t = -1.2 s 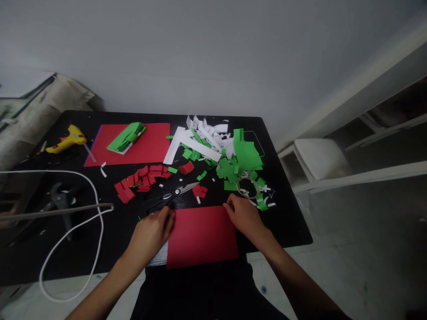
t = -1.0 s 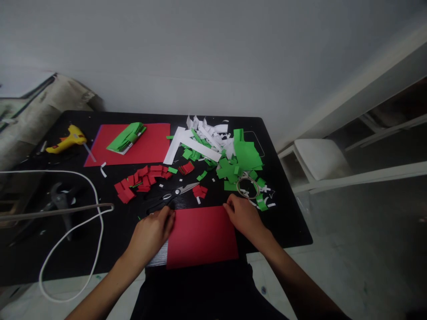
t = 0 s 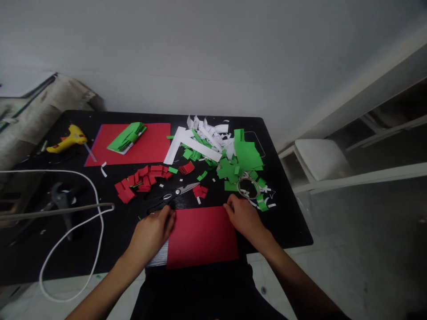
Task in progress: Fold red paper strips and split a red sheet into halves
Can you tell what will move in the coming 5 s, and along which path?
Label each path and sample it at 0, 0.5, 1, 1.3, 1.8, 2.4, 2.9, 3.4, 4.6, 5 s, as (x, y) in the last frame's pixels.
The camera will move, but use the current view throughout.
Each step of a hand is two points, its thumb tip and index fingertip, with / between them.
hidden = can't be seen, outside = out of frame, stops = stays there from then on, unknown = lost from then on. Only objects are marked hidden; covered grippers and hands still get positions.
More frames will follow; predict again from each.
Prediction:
left hand: (172, 215)/(169, 218) (172, 215)/(169, 218) (173, 215)/(169, 218) (172, 215)/(169, 218) (172, 216)/(170, 218) (172, 215)/(169, 218) (203, 211)/(200, 214) (209, 206)/(203, 212) (178, 208)/(174, 217) (172, 209)/(166, 219)
right hand: (226, 204)/(226, 206) (224, 204)/(224, 206) (199, 207)/(199, 208) (201, 207)/(201, 206) (211, 206)/(211, 208) (228, 204)/(228, 207) stops

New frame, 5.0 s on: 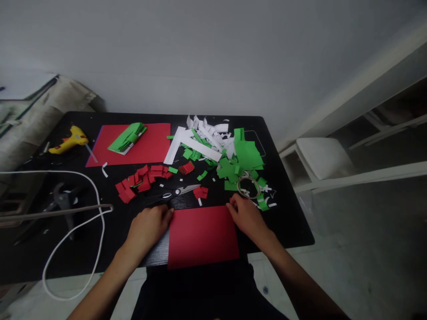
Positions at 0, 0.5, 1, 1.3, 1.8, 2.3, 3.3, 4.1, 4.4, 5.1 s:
right hand: (229, 204)/(229, 206) (232, 203)/(232, 207) (232, 203)/(233, 207) (232, 203)/(233, 206) (232, 203)/(233, 206) (233, 202)/(234, 207) (222, 259)/(217, 234) (221, 257)/(215, 230) (221, 256)/(212, 225) (215, 235)/(211, 222)

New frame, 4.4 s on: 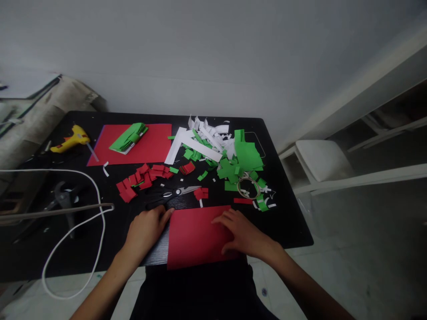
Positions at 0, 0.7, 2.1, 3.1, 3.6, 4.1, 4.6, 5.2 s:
red paper sheet: (202, 236) (200, 236) (202, 204) (205, 192) (216, 247) (210, 245) (197, 237) (200, 235)
narrow red paper strip: (244, 201) (244, 201) (244, 201) (244, 201) (244, 201) (244, 201) (244, 201) (229, 196)
left hand: (171, 210)/(164, 221) (171, 206)/(165, 221) (175, 198)/(160, 187) (174, 209)/(174, 200) (190, 236)/(198, 235) (182, 220)/(184, 223) (177, 210)/(175, 212) (195, 235)/(200, 216)
right hand: (221, 256)/(212, 225) (215, 235)/(212, 222) (222, 196)/(225, 189) (230, 199)/(233, 191) (214, 240)/(209, 222) (213, 220)/(210, 226) (240, 205)/(237, 209) (227, 208)/(224, 198)

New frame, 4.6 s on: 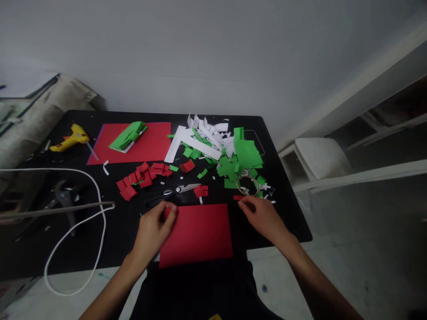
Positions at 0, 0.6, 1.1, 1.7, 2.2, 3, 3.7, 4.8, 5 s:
narrow red paper strip: (242, 198) (227, 193) (216, 189) (224, 186) stops
left hand: (177, 208)/(175, 209) (196, 232)/(199, 213) (198, 235)/(201, 218) (199, 230)/(201, 213) (201, 230)/(200, 208) (200, 231)/(200, 208) (200, 230)/(200, 208) (204, 208)/(203, 210) (206, 202)/(203, 206)
right hand: (239, 202)/(237, 206) (226, 205)/(224, 196) (200, 210)/(195, 206) (206, 220)/(198, 210) (223, 215)/(215, 204) (204, 203)/(205, 209) (221, 200)/(223, 206) (212, 209)/(211, 209) (214, 206)/(212, 207)

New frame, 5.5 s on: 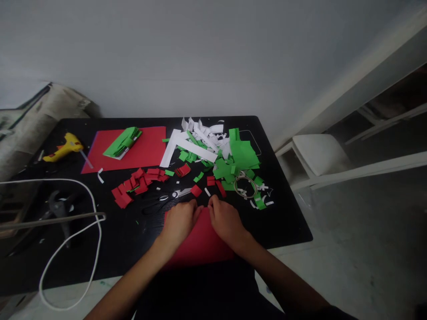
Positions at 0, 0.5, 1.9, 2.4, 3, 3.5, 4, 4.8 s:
left hand: (200, 207)/(194, 212) (181, 209)/(176, 216) (164, 210)/(158, 224) (165, 211)/(159, 224) (165, 211)/(159, 224) (166, 211)/(161, 222) (166, 211)/(162, 221) (165, 212)/(159, 223)
right hand: (212, 206)/(210, 206) (212, 206)/(209, 207) (212, 206)/(209, 207) (212, 206)/(209, 208) (211, 206)/(209, 208) (211, 258)/(206, 234) (209, 258)/(201, 226) (208, 251)/(203, 231)

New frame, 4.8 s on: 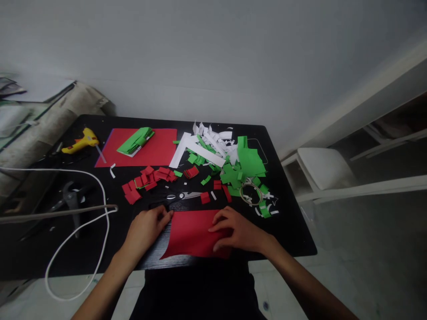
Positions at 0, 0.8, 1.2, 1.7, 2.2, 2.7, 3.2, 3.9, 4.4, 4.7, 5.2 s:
red paper sheet: (199, 235) (203, 239) (202, 239) (202, 240) (201, 205) (199, 197) (199, 200) (237, 252) (206, 210) (206, 205) (204, 213)
left hand: (171, 211)/(164, 222) (172, 213)/(166, 223) (174, 213)/(168, 224) (160, 219)/(172, 204) (176, 203)/(178, 208) (169, 198)/(157, 188) (177, 208)/(173, 194) (204, 198)/(209, 176) (213, 172)/(211, 178) (210, 168)/(210, 175) (210, 164)/(208, 171)
right hand: (213, 254)/(208, 234) (218, 257)/(207, 230) (215, 251)/(208, 231) (214, 230)/(214, 225) (247, 178)/(231, 181) (229, 193)/(232, 185) (227, 201)/(230, 190) (227, 192)/(222, 174) (214, 178)/(212, 169) (212, 169)/(213, 171) (212, 164)/(212, 168)

